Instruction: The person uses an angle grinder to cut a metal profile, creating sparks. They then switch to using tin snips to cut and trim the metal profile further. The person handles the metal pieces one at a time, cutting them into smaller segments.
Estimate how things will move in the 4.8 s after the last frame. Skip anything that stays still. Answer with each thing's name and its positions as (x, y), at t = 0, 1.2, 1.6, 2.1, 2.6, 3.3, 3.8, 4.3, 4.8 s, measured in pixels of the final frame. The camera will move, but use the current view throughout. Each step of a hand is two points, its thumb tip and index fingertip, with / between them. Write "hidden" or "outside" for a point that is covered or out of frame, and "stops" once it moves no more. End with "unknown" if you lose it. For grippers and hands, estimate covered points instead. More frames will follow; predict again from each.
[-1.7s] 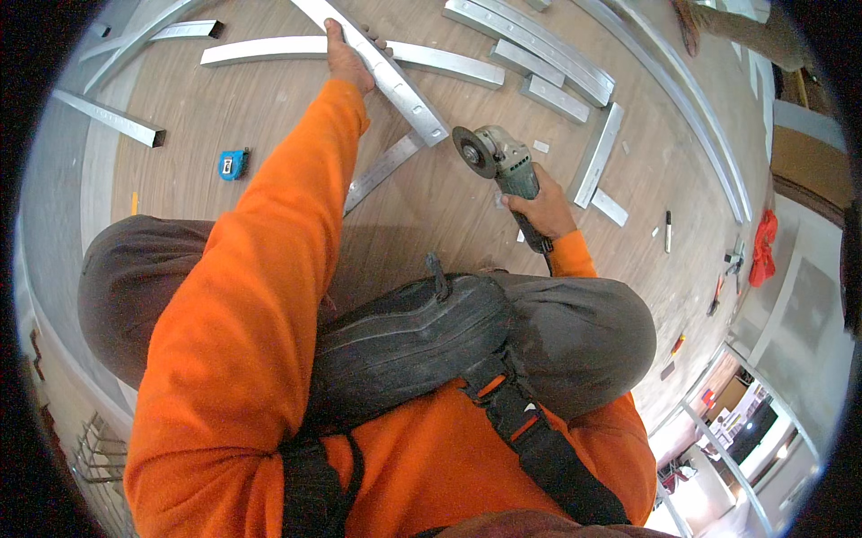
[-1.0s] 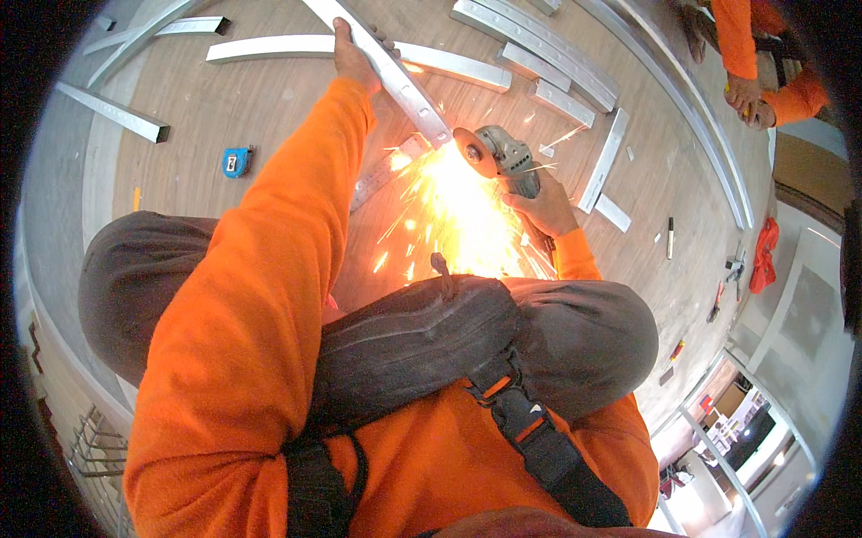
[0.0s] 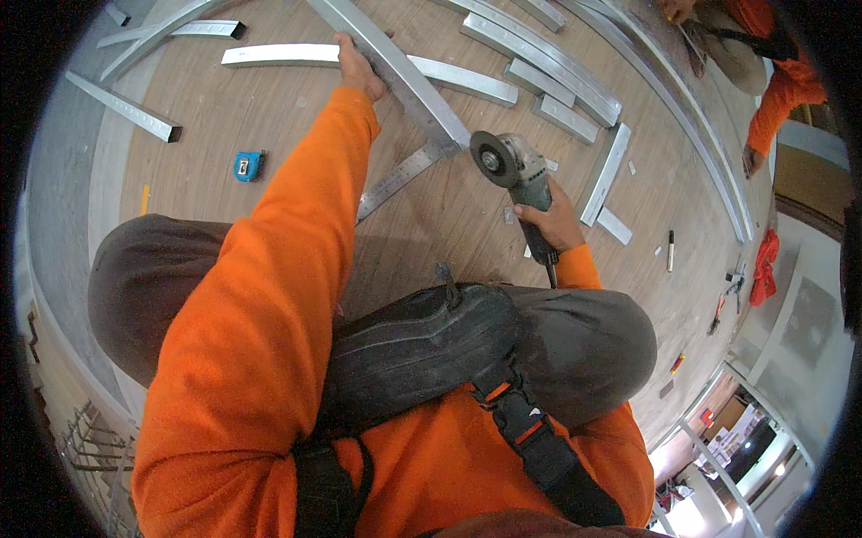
angle grinder: (524, 176) (590, 219) (597, 248) (583, 243) (566, 230) (569, 223) (570, 221) stops
long silver metal profile: (395, 67) (374, 100) (400, 139) (416, 145) (414, 147) (408, 146) stops
left hand: (334, 34)/(374, 31) (377, 91)/(386, 114) (453, 164)/(456, 132) (470, 171)/(483, 144) (475, 174)/(485, 150) stops
right hand: (514, 210)/(528, 175) (572, 240)/(582, 225) (577, 266)/(591, 253) (564, 258)/(579, 251) (549, 249)/(562, 243) (550, 242)/(560, 236) (550, 240)/(565, 233) (555, 234)/(565, 226) (551, 235)/(567, 226)

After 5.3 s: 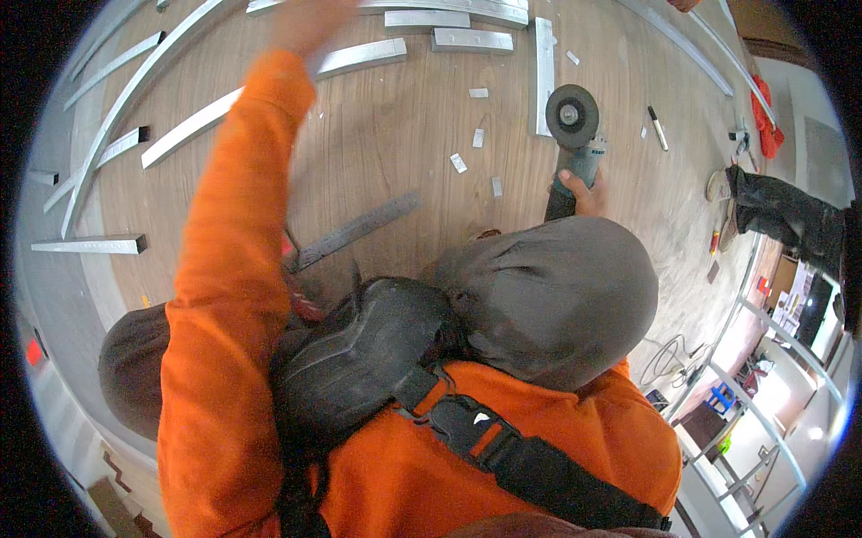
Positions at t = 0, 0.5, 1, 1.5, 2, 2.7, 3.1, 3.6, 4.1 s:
angle grinder: (576, 148) (563, 150) (541, 151) (530, 149) (530, 139) (527, 132) (525, 133) (550, 144) (552, 138)
long silver metal profile: (332, 141) (332, 139) (339, 142) (337, 137) (335, 140) (332, 139) (333, 138) (338, 128) (324, 121)
left hand: (372, 2)/outside (271, 161)/(259, 158) (383, 146)/(382, 113) (388, 141)/(386, 110) (388, 141)/(386, 113) (390, 141)/(384, 113) (388, 142)/(383, 113) (385, 124)/(380, 101) (332, 128)/(362, 98)
right hand: (562, 173)/(570, 158) (550, 175)/(562, 158) (527, 178)/(544, 167) (516, 176)/(534, 161) (518, 168)/(525, 158) (509, 164)/(520, 153) (510, 160)/(527, 148) (533, 169)/(552, 151) (536, 164)/(552, 149)

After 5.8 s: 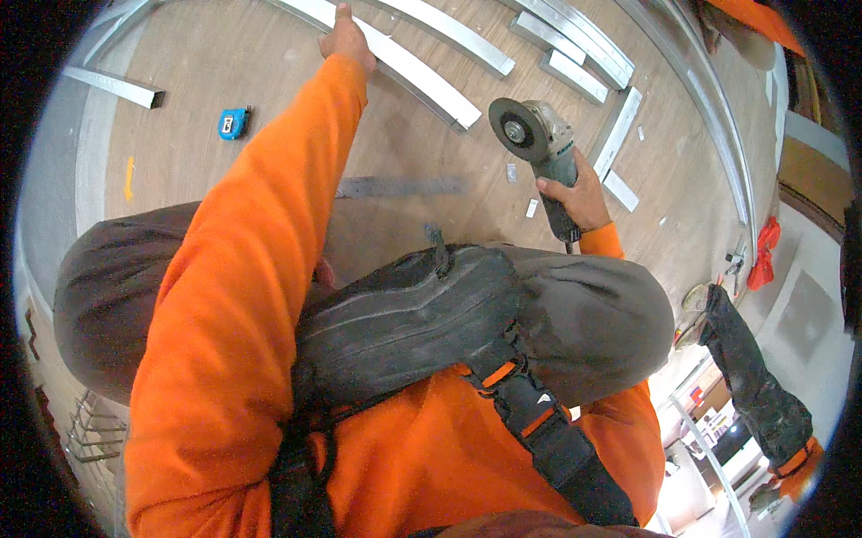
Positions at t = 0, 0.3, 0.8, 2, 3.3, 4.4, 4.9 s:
angle grinder: (548, 157) (542, 158) (538, 154) (534, 153) (525, 144) (530, 158) (532, 155)
left hand: (342, 6)/(352, 19) (344, 4)/(324, 28) (350, 6)/(322, 30) (347, 7)/(319, 31) (352, 12)/(318, 38) (325, 6)/(342, 18) (323, 6)/(338, 20)
right hand: (539, 181)/(556, 150) (534, 186)/(547, 147) (532, 187)/(540, 150) (527, 186)/(540, 149) (515, 177)/(530, 145) (525, 190)/(539, 154) (526, 188)/(540, 154)

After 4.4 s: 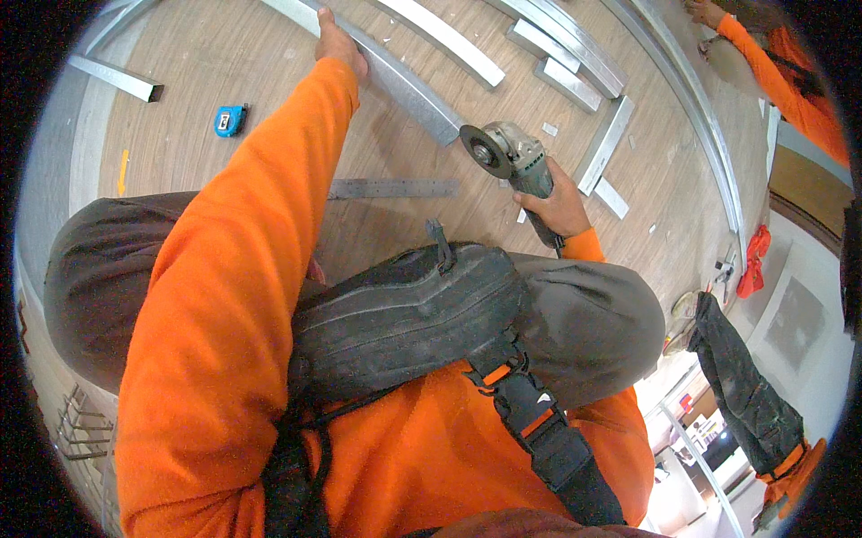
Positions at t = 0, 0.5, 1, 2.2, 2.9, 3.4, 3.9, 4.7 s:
left hand: (326, 8)/(342, 21) (324, 7)/(337, 22) (325, 5)/(343, 17) (323, 8)/(343, 15) (322, 12)/(339, 30) (308, 20)/(330, 27) (298, 27)/(327, 27) (292, 32)/(314, 37)

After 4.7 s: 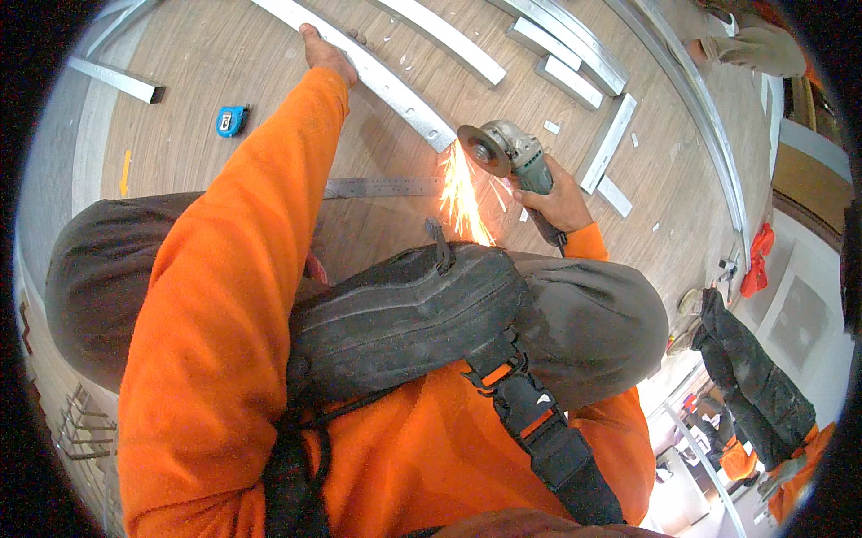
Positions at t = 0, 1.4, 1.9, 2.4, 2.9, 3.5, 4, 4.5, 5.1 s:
angle grinder: (523, 161) (518, 146) (544, 159) (540, 161) (537, 157) (525, 145) (521, 140) (576, 159) (700, 266)
long silver metal profile: (358, 59) (361, 55) (362, 54) (365, 52) (366, 52) (369, 54) (368, 54) (364, 42) (349, 40)
left hand: (300, 28)/(322, 34) (305, 25)/(329, 34) (306, 24)/(343, 22) (305, 23)/(349, 21) (305, 20)/(343, 18) (307, 19)/(347, 18) (308, 20)/(343, 20) (302, 21)/(340, 9) (334, 4)/(352, 17)
right hand: (517, 196)/(527, 161) (509, 188)/(522, 152) (523, 199)/(538, 163) (518, 200)/(531, 165) (518, 199)/(529, 168) (517, 188)/(528, 156) (510, 187)/(522, 153) (531, 189)/(556, 159) (625, 236)/(607, 233)

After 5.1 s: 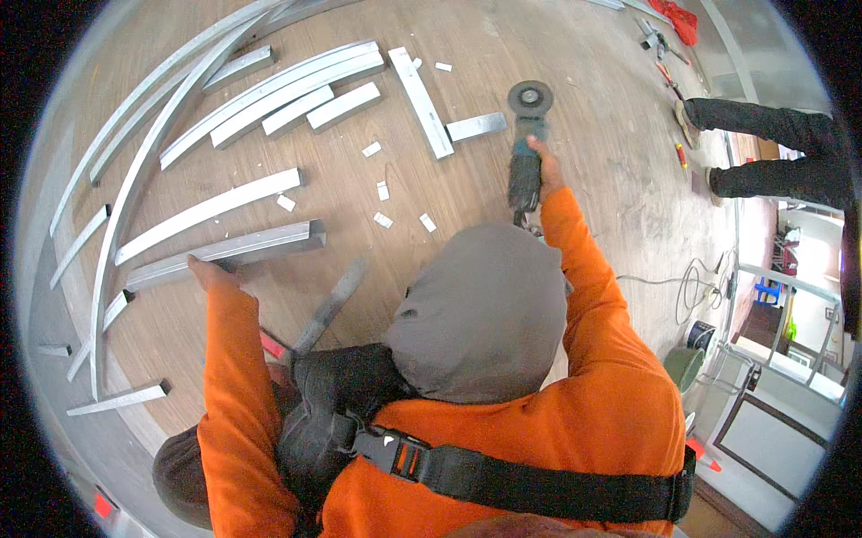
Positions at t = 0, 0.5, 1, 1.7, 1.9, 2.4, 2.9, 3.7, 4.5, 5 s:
angle grinder: (528, 141) (526, 106) (548, 119) (515, 113) (515, 113) (515, 113) (515, 113) hidden hidden hidden
teal and pink tin snips: hidden hidden (546, 175) (546, 175) (546, 175) (546, 175) (546, 175) (590, 291) (311, 154) (401, 243)
left hand: (188, 253)/(208, 239) (230, 184)/(231, 203) (581, 434)/(522, 432) (541, 511)/(532, 470) outside/(404, 520) outside/(223, 532) outside (287, 209)/(311, 212) (212, 222)/(278, 214) (118, 190)/(301, 107)
right hand: (530, 136)/(518, 149) (548, 107)/(534, 116) (554, 120)/(552, 127) (552, 253)/(564, 230) (542, 245)/(557, 226) (542, 264)/(556, 243) (515, 326)/(533, 300) (556, 342)/(572, 216) (361, 213)/(404, 159) (358, 293)/(337, 208)

